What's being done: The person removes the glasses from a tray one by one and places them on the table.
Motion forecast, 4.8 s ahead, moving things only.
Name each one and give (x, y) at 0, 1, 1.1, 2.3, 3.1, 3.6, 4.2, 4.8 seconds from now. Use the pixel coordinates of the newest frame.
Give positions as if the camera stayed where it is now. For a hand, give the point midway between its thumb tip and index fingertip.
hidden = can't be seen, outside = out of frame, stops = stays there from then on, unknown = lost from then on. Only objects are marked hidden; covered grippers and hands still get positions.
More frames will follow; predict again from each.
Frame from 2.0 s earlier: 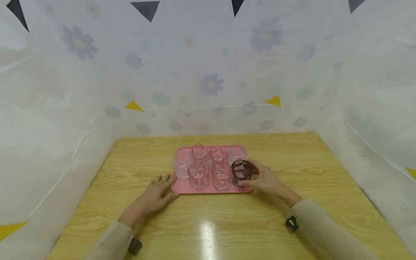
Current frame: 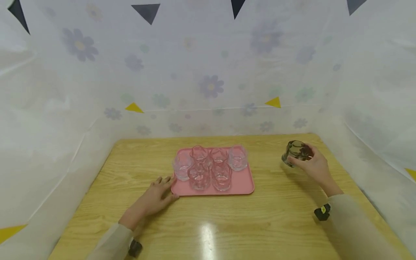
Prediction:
dark smoky glass: (296, 154) (322, 152) (323, 152) (325, 156) stops
right hand: (298, 151) (326, 149) (328, 149) (330, 151) (296, 142) (267, 148) (246, 154) (240, 154)

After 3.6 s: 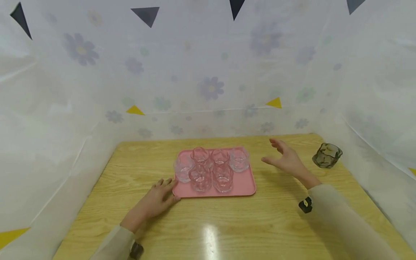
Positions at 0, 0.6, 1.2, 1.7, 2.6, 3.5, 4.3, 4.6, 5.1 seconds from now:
clear glass: (239, 160) (239, 160) (239, 160) (239, 160) (240, 159) (281, 158) (317, 170) (326, 174) (336, 175)
right hand: (268, 148) (247, 155) (241, 155) (239, 154) (239, 155) (282, 153) (319, 165) (330, 168) (340, 169)

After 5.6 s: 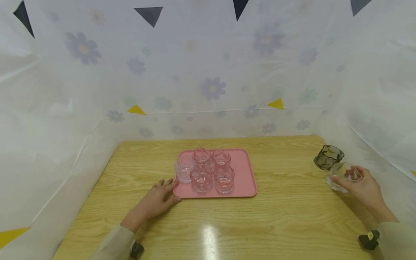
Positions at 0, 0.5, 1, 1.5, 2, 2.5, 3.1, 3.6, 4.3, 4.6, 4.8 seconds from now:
pink-tinted glass: (224, 180) (224, 180) (224, 180) (224, 180) (224, 180) (224, 180) (224, 180) (224, 180) (225, 180) (230, 177) (239, 172)
right hand: (347, 171) (346, 171) (346, 161) (307, 154) (265, 161) (238, 173) (228, 177) (226, 178) (226, 179) (231, 176) (240, 171)

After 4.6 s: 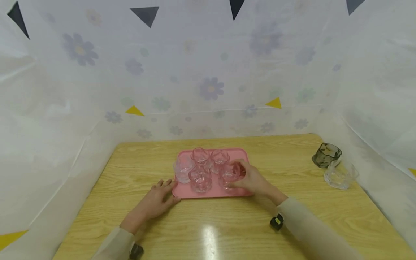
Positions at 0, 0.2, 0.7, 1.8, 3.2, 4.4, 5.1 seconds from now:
pink-tinted glass: (229, 177) (238, 171) (269, 157) (299, 156) (302, 157) stops
right hand: (230, 175) (239, 171) (271, 155) (301, 154) (308, 152) (256, 150) (230, 159)

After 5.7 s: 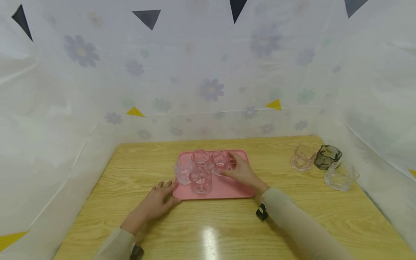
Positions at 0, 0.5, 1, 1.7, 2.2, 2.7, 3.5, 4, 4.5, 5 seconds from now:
pink-tinted glass: (220, 163) (221, 163) (221, 163) (233, 160) (251, 160) (269, 164) (298, 171) (310, 177) (315, 177) (315, 176)
right hand: (223, 162) (221, 161) (220, 161) (231, 158) (250, 158) (269, 161) (297, 169) (310, 173) (314, 174) (316, 173)

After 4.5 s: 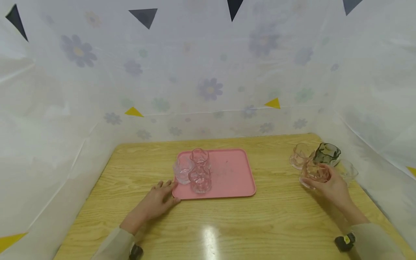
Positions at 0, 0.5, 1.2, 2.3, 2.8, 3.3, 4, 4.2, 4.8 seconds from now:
right hand: (313, 172) (315, 171) (314, 168) (261, 158) (228, 169) (213, 171) (202, 176) (200, 176) (198, 175)

